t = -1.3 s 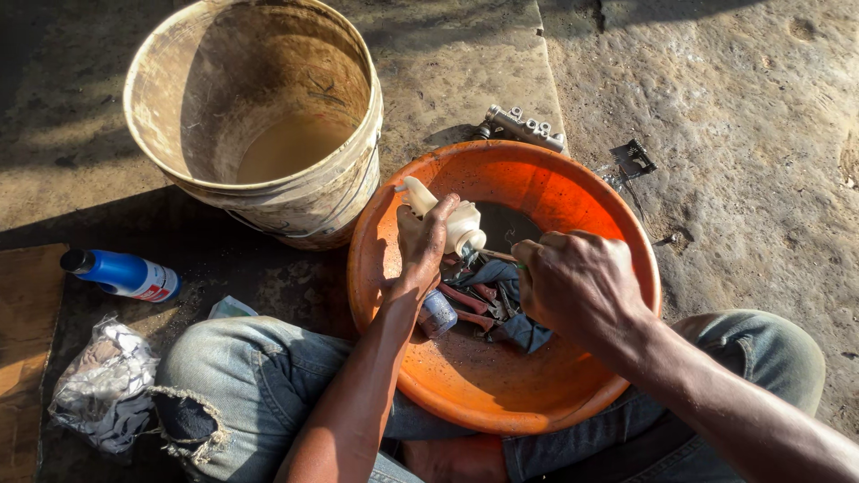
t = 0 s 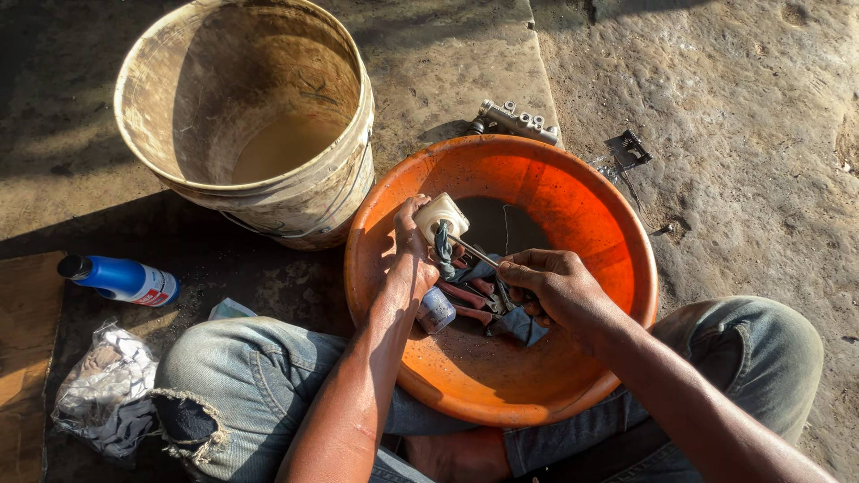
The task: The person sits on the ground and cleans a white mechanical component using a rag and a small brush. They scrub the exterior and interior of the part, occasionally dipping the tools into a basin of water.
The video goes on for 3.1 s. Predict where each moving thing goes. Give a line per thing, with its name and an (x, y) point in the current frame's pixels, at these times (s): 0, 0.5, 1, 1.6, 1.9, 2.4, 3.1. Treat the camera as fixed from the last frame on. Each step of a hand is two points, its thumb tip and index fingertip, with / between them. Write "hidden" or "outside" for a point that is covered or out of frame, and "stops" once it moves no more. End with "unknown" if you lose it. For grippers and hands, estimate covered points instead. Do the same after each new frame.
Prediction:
white plastic reservoir: (442, 217) (445, 222) (444, 224) (443, 225) (442, 228) (452, 231) (464, 220)
green-handled screwdriver: (491, 262) (518, 258) (458, 266) (516, 248) (497, 268) (508, 136) (462, 259)
blue-grey rag: (481, 276) (501, 295) (501, 295) (501, 295) (502, 304) (474, 263) (459, 274)
left hand: (423, 195)/(443, 204) (425, 196)/(448, 208) (420, 198)/(445, 209) (418, 197)/(436, 207) (416, 200)/(434, 207) (433, 199)/(463, 212) (430, 206)/(461, 216)
right hand: (502, 264)/(497, 276) (510, 277)/(518, 264) (464, 295)/(466, 278) (504, 276)/(501, 267) (497, 290)/(504, 278) (466, 164)/(464, 160) (467, 275)/(456, 239)

